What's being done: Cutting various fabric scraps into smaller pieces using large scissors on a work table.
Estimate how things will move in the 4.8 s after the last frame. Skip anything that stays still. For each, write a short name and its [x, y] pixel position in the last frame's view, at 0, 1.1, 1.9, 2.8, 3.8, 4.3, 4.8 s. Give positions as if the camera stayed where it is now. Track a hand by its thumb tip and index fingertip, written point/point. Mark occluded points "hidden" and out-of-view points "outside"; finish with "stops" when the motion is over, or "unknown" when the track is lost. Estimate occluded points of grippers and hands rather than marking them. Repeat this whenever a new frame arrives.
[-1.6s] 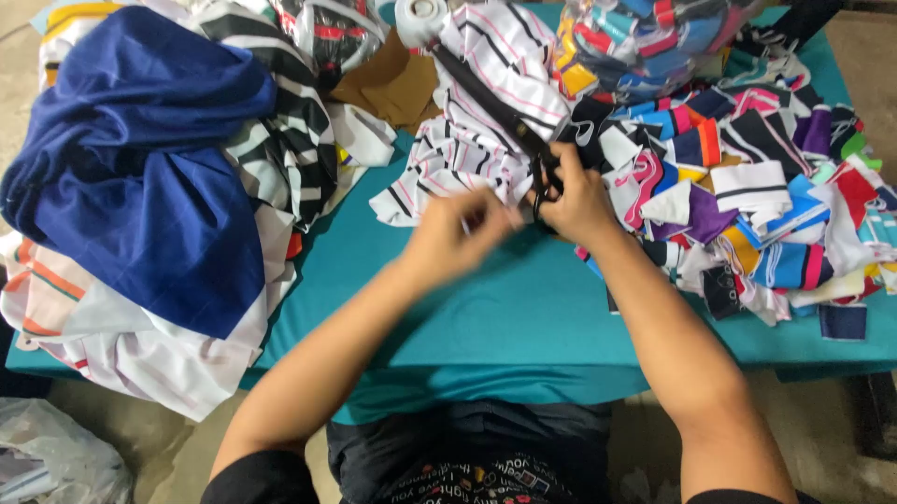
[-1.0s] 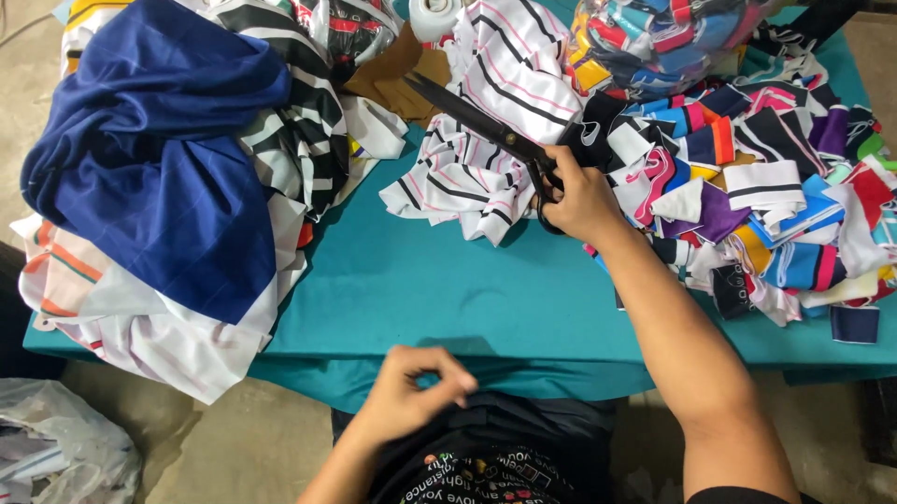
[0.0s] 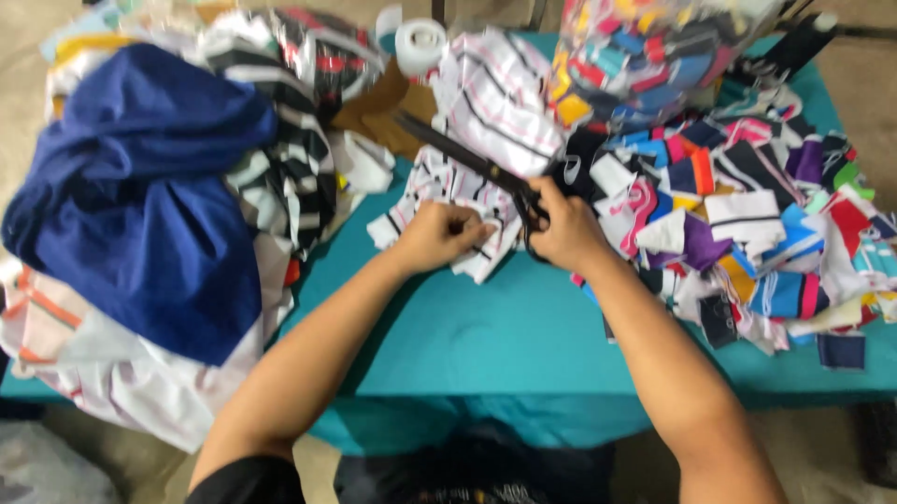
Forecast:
large black scissors: [491, 171] [492, 170] [537, 139] [490, 176] [514, 182] [527, 156] [520, 154]
left hand: [488, 229]/[478, 243] [491, 269]/[489, 203] [462, 202]/[463, 197] [460, 185]/[457, 243] [437, 200]/[439, 175] [466, 216]/[468, 214] [453, 195]/[427, 232]
right hand: [536, 230]/[526, 191] [531, 229]/[526, 190] [525, 205]/[555, 173] [509, 226]/[526, 189] [518, 226]/[546, 199] [516, 215]/[543, 180] [516, 214]/[545, 181]

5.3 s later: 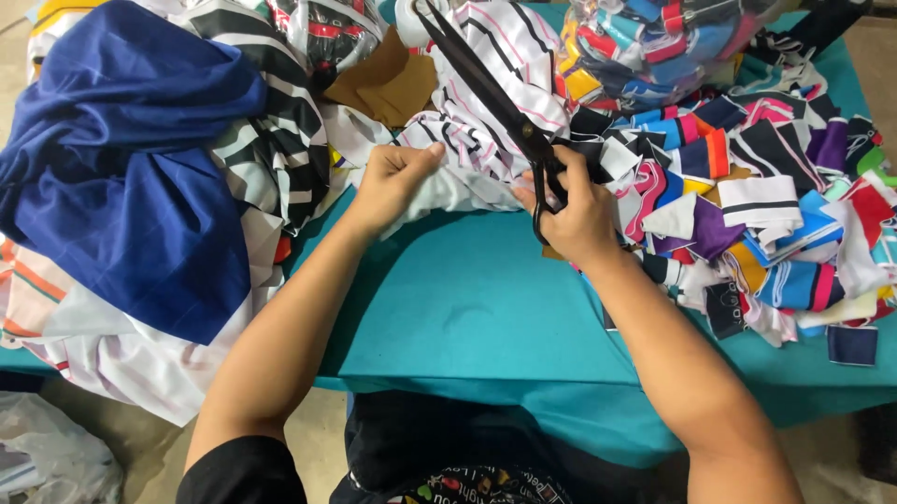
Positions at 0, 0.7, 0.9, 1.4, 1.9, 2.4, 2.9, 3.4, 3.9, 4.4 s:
large black scissors: [519, 127] [493, 147] [501, 138] [505, 143] [567, 118] [616, 201] [590, 132] [572, 118] [688, 98] [516, 131]
white fabric with black and pink stripes: [476, 126] [475, 141] [474, 142] [468, 144] [461, 170] [455, 186] [469, 201] [471, 170] [463, 172] [458, 180]
black and white fabric scrap: hidden hidden hidden hidden [548, 183] [548, 183] [548, 183] [577, 182] [645, 197] [645, 197]
left hand: [441, 148]/[425, 195] [447, 169]/[437, 185] [471, 204]/[459, 187] [455, 183]/[455, 192] [454, 287]/[458, 263] [443, 324]/[449, 308] [461, 233]/[441, 184] [381, 147]/[378, 137] [478, 261]/[476, 256] [471, 285]/[479, 274]
right hand: [515, 186]/[544, 155] [517, 202]/[535, 166] [522, 197]/[537, 163] [506, 213]/[530, 163] [545, 179]/[576, 134] [622, 271]/[653, 236] [577, 213]/[618, 165] [586, 177]/[615, 149] [665, 175]/[724, 138] [521, 192]/[549, 154]

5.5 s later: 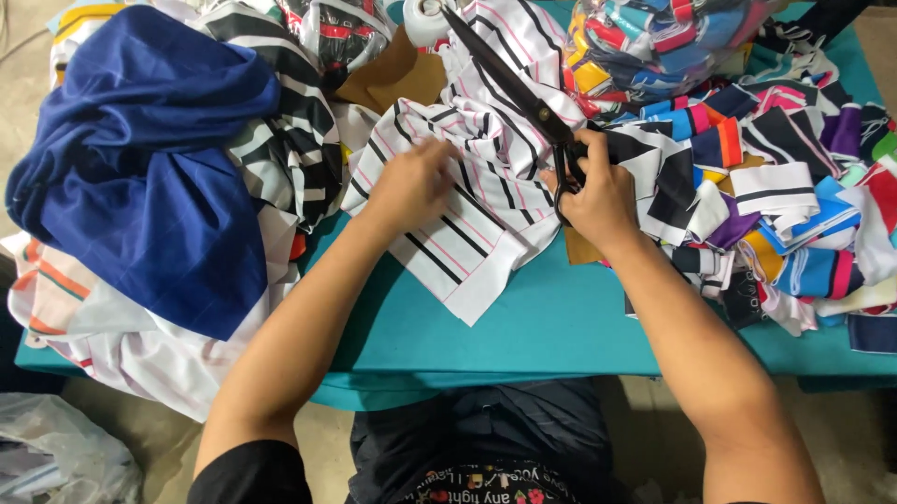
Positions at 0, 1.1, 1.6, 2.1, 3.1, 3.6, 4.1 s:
large black scissors: [538, 112] [581, 114] [575, 114] [592, 112] [597, 115] [562, 108] [546, 125]
white fabric with black and pink stripes: [484, 168] [476, 147] [479, 170] [482, 175] [481, 178] [471, 172] [477, 164]
left hand: [450, 188]/[459, 160] [481, 260]/[476, 253] [508, 147]/[472, 87] [506, 73]/[497, 95] [467, 147]/[433, 141] [430, 72]/[423, 47] [485, 215]/[466, 152]
right hand: [546, 174]/[572, 139] [551, 170]/[588, 131] [544, 176]/[569, 138] [553, 171]/[580, 137] [549, 172]/[589, 127] [540, 169]/[572, 127] [526, 186]/[556, 132]

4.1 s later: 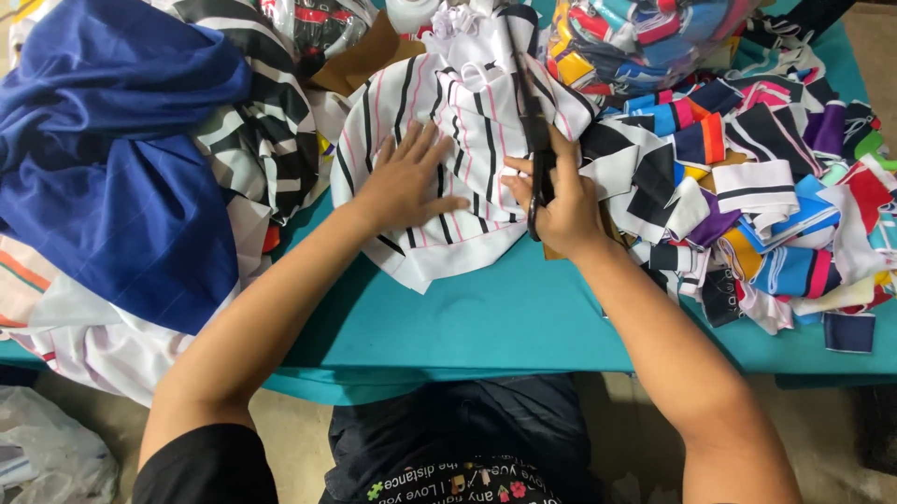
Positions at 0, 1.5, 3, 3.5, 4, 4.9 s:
large black scissors: [530, 115] [498, 135] [500, 120] [515, 104] [510, 110] [508, 110]
white fabric with black and pink stripes: [460, 154] [461, 140] [463, 127] stops
left hand: [468, 207]/[450, 142] [351, 121]/[358, 81] [432, 167]/[451, 146] [427, 158]/[441, 143] [426, 167]/[445, 151] [423, 159]/[439, 141]
right hand: [509, 177]/[540, 122] [504, 189]/[528, 141] [516, 177]/[529, 124] [522, 171]/[539, 117] [522, 176]/[537, 123] [518, 177]/[531, 123]

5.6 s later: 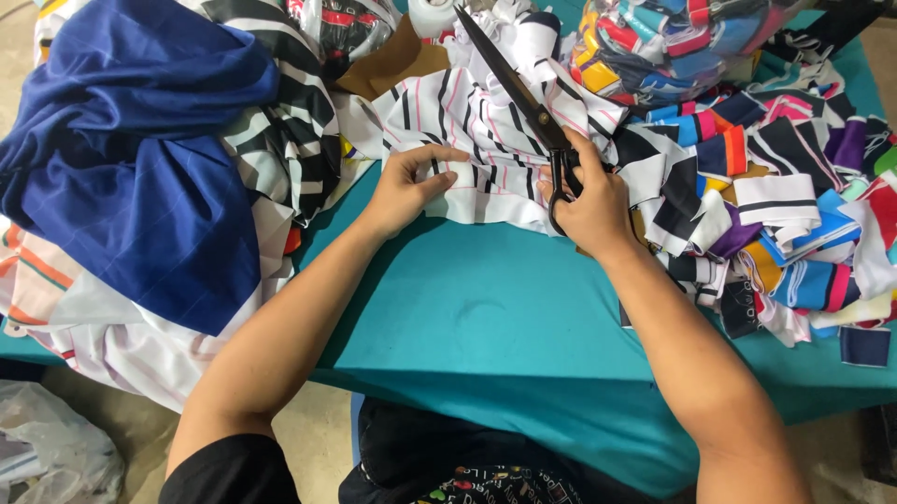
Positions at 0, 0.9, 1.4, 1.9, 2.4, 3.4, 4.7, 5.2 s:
large black scissors: [537, 116] [534, 116] [534, 116] [533, 115] [531, 119] [523, 260] [502, 317] [501, 316]
right hand: [546, 184]/[562, 128] [546, 184]/[563, 130] [547, 185]/[563, 130] [549, 185]/[564, 131] [548, 186]/[561, 134] [553, 346]/[532, 284] [523, 410]/[509, 337] [523, 415]/[507, 334]

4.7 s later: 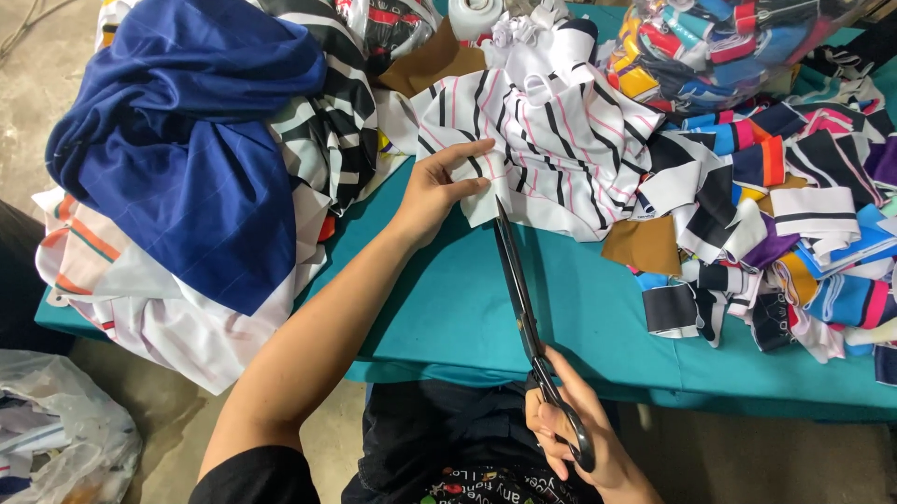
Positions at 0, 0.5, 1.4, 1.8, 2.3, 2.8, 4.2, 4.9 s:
large black scissors: [523, 315] [522, 314] [518, 296] [516, 297] [520, 297] [519, 297] [515, 296] [510, 295]
left hand: [486, 185]/[493, 148] [489, 186]/[500, 157] [494, 206]/[502, 152] [496, 202]/[502, 150] [496, 220]/[508, 152] [495, 188]/[503, 163] [495, 209]/[505, 156] [493, 219]/[509, 155]
right hand: [541, 404]/[528, 336] [541, 408]/[526, 333] [525, 388]/[512, 320] [517, 385]/[511, 322] [515, 381]/[506, 329] [506, 381]/[506, 329] [509, 383]/[499, 329] [496, 379]/[495, 331]

